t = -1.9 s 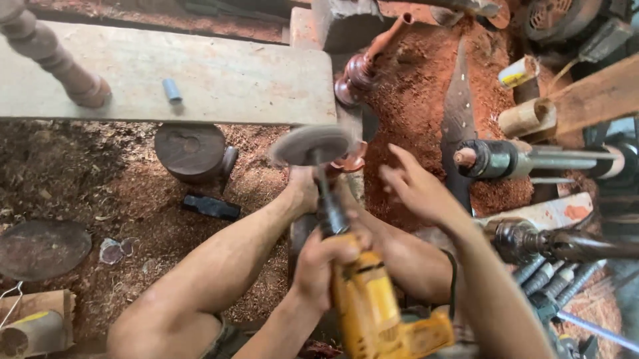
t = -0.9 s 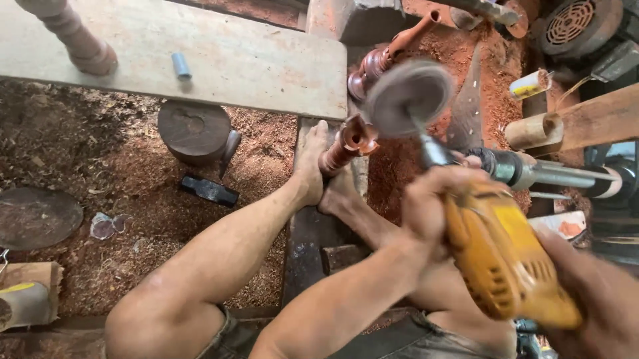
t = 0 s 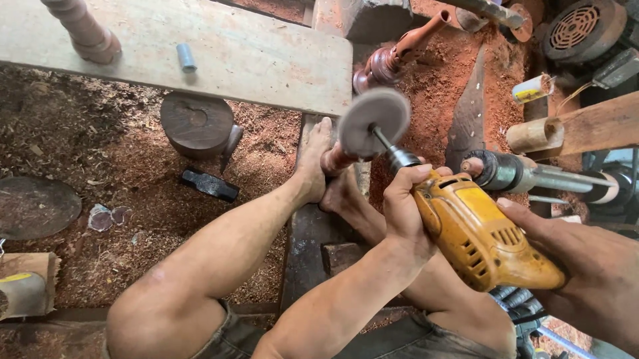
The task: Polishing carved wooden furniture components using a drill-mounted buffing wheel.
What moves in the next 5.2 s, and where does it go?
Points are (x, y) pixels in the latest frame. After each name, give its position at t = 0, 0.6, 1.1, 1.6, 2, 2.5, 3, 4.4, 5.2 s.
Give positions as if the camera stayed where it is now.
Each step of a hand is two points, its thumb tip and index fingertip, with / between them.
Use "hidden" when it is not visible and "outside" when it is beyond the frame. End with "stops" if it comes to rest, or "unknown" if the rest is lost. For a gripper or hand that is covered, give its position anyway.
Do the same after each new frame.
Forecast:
yellow drill with buffing wheel: (455, 202) (394, 285) (267, 337) (282, 329) (284, 315) (303, 293) (311, 284) (327, 197) (325, 201)
carved reddish wooden spindle with crown tip: (337, 159) (341, 151) (344, 146) (340, 170) (344, 167) (343, 163) (368, 154) stops
left hand: (323, 121)/(324, 122) (344, 190)/(352, 178) (246, 327)/(257, 272) (268, 325)/(274, 268) (266, 306)/(275, 256) (289, 273)/(293, 235) (295, 263)/(298, 230) (334, 177)/(328, 176) (328, 182)/(324, 180)
right hand: (516, 277)/(507, 201) (485, 290)/(463, 225) (328, 158)/(339, 144) (326, 165)/(354, 147) (315, 203)/(349, 179) (334, 220)/(342, 193) (336, 237)/(349, 204) (347, 240)/(347, 200) (343, 250)/(342, 207)

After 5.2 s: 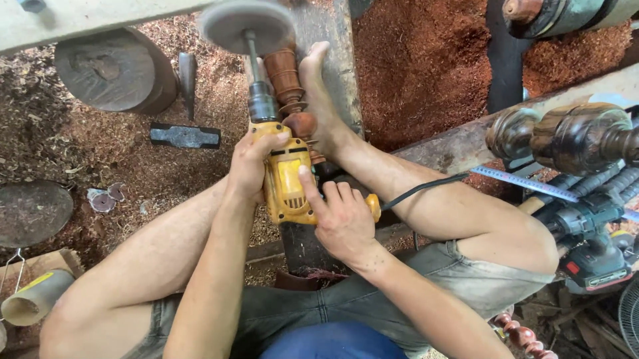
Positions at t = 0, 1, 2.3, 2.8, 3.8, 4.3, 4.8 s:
yellow drill with buffing wheel: (285, 162) (312, 164) (320, 195) (332, 201) (324, 223) (319, 226) (332, 229)
left hand: (282, 136)/(283, 131) (312, 137)/(313, 133) (318, 171)/(316, 163) (334, 180)/(329, 171) (327, 200)/(322, 193) (315, 207)/(315, 198) (337, 211)/(333, 201)
right hand: (325, 214)/(303, 168) (347, 225)/(328, 171) (358, 255)/(340, 202) (363, 269)/(354, 212) (351, 280)/(346, 231) (361, 270)/(340, 234) (351, 288)/(349, 242)

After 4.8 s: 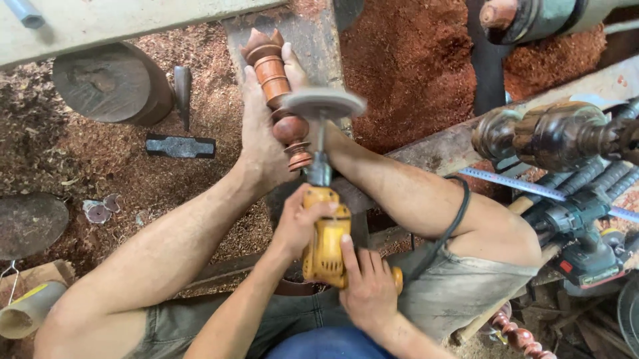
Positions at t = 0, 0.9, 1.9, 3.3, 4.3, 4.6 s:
yellow drill with buffing wheel: (327, 224) (305, 229) (344, 233) (326, 251) (339, 270) (331, 274)
left hand: (331, 206)/(327, 197) (300, 210)/(301, 202) (343, 212)/(340, 207) (325, 232)/(322, 221) (336, 250)/(336, 239) (322, 254)/(328, 244)
right hand: (349, 282)/(344, 236) (344, 283)/(325, 236) (380, 299)/(365, 242) (361, 313)/(349, 257) (382, 327)/(362, 275) (387, 330)/(355, 279)

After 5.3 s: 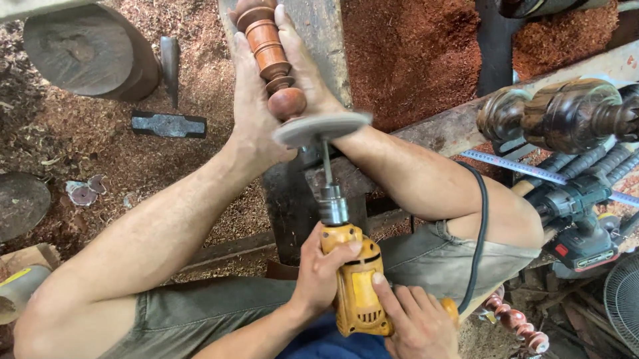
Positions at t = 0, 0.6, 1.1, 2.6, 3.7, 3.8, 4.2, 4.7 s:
yellow drill with buffing wheel: (354, 267) (319, 269) (351, 244) (256, 252) (278, 251) (296, 242) (312, 244) (331, 232)
left hand: (352, 244)/(349, 232) (313, 250)/(315, 238) (356, 220)/(349, 215) (248, 237)/(240, 218) (271, 224)/(274, 218) (289, 217)/(289, 212) (309, 218)/(304, 211) (338, 207)/(331, 199)
right hand: (388, 323)/(378, 273) (371, 323)/(341, 275) (380, 301)/(378, 249) (298, 202)/(328, 151) (309, 270)/(313, 207) (327, 325)/(320, 252) (351, 296)/(337, 243) (357, 291)/(360, 234)

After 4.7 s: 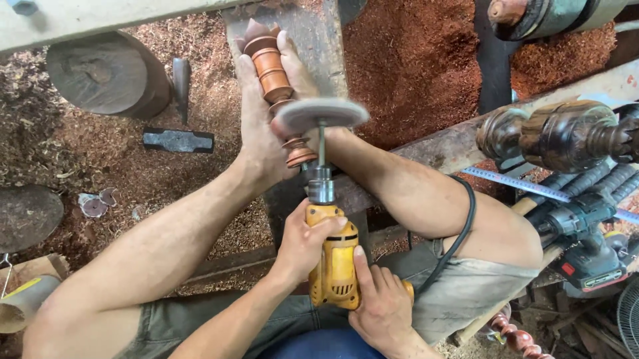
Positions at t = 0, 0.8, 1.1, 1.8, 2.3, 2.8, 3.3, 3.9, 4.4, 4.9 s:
yellow drill with buffing wheel: (333, 245) (321, 255) (338, 253) (304, 264) (331, 263) (313, 269) (352, 275) (354, 276) (322, 268) (337, 247)
left hand: (340, 221)/(333, 213) (322, 229)/(317, 223) (341, 226)/(335, 218) (300, 246)/(301, 235) (334, 241)/(332, 228) (310, 246)/(312, 236) (344, 250)/(345, 245) (353, 250)/(347, 241) (314, 245)/(315, 237) (342, 222)/(336, 215)
right hand: (358, 304)/(362, 247) (358, 318)/(345, 259) (366, 312)/(366, 252) (345, 306)/(326, 268) (356, 314)/(354, 269) (355, 315)/(337, 270) (402, 334)/(373, 273) (388, 333)/(385, 272) (369, 322)/(343, 269) (358, 296)/(366, 247)

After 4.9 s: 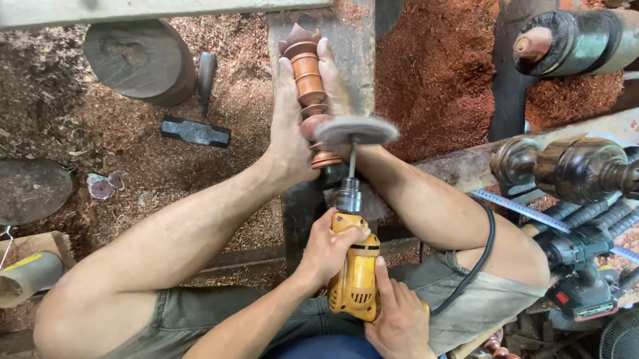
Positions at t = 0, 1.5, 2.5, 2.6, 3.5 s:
yellow drill with buffing wheel: (355, 254) (338, 238) (329, 217) (327, 217) (322, 210)
left hand: (364, 231)/(357, 223) (343, 211)/(338, 205) (333, 190)/(327, 185) (330, 193)/(326, 187) (330, 186)/(324, 178)
right hand: (370, 305)/(384, 257) (365, 297)/(368, 238) (358, 275)/(357, 216) (358, 275)/(353, 217) (339, 265)/(349, 213)

